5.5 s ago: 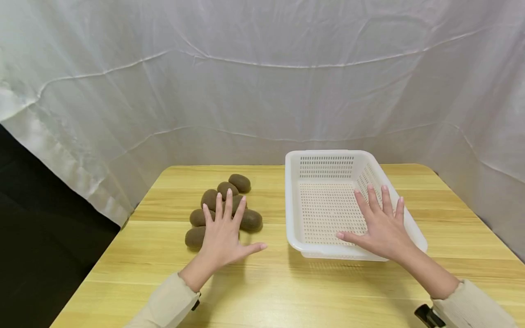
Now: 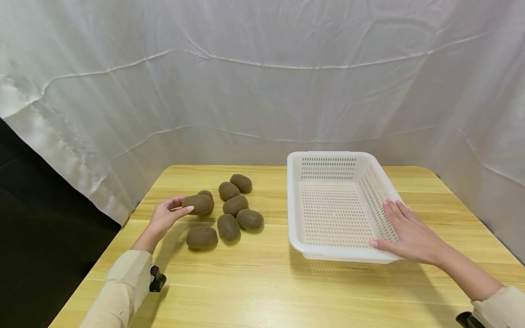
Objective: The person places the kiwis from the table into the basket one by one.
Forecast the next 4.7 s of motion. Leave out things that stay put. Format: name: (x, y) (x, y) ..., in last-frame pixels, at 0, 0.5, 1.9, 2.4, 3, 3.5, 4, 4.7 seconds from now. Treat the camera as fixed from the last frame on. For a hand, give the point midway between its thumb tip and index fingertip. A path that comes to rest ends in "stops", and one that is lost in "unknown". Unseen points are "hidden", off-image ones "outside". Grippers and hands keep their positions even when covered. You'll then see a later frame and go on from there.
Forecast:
brown kiwi: (198, 205) (207, 199) (254, 199) (279, 198) (313, 205) (331, 221) (331, 233) (322, 229)
left hand: (191, 201) (201, 196) (248, 196) (273, 194) (309, 199) (331, 215) (334, 228) (329, 210)

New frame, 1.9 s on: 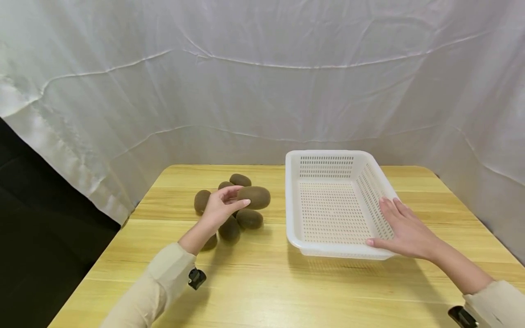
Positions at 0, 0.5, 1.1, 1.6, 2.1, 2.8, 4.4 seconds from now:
brown kiwi: (253, 198) (278, 196) (312, 203) (329, 219) (328, 230) (320, 227) (320, 227)
left hand: (247, 194) (272, 192) (308, 197) (329, 212) (331, 226) (327, 208) (278, 211)

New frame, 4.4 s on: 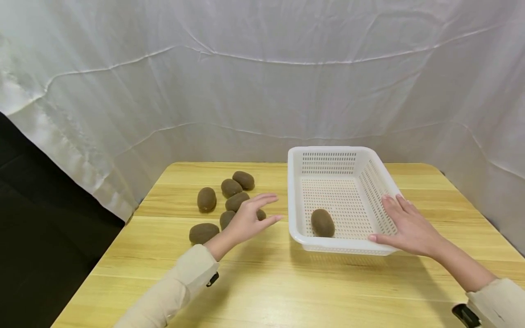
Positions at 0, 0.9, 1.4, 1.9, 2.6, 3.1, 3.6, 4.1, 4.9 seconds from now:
brown kiwi: (203, 234) (203, 234) (203, 234) (203, 234) (205, 234) (205, 233) (208, 229) (210, 223) (231, 199)
left hand: (281, 208) (253, 217) (236, 222) (223, 224) (208, 232) (206, 232) (207, 227) (209, 220) (228, 198)

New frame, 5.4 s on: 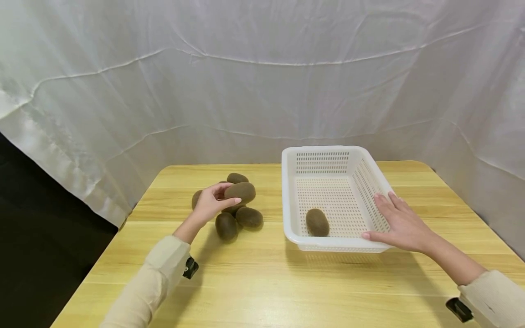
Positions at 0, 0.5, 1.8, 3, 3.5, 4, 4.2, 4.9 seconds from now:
brown kiwi: (240, 193) (254, 183) (310, 184) (318, 204) stops
left hand: (238, 192) (253, 182) (311, 183) (310, 186) (290, 188) (274, 199) (268, 204) (258, 212)

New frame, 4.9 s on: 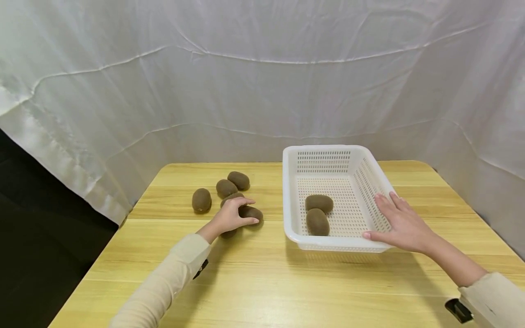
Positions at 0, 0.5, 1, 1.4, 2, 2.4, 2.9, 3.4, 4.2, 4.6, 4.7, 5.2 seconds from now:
brown kiwi: (250, 217) (253, 217) (262, 220) (266, 223) (266, 223) (265, 213) (265, 200) (273, 189) (315, 200) (333, 212) (336, 215) (340, 228)
left hand: (258, 211) (256, 215) (265, 220) (268, 223) (268, 222) (266, 212) (266, 199) (275, 189) (316, 199) (335, 211) (337, 215) (345, 227)

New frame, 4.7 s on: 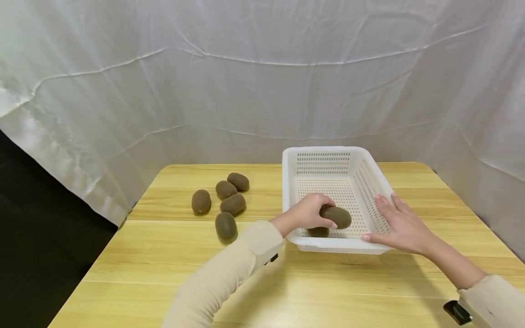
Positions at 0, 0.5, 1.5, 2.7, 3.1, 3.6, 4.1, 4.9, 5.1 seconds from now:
brown kiwi: (336, 217) (340, 229) stops
left hand: (337, 216) (344, 228) (304, 201) (245, 207) (237, 212) (229, 217) (225, 219) (224, 225) (223, 226)

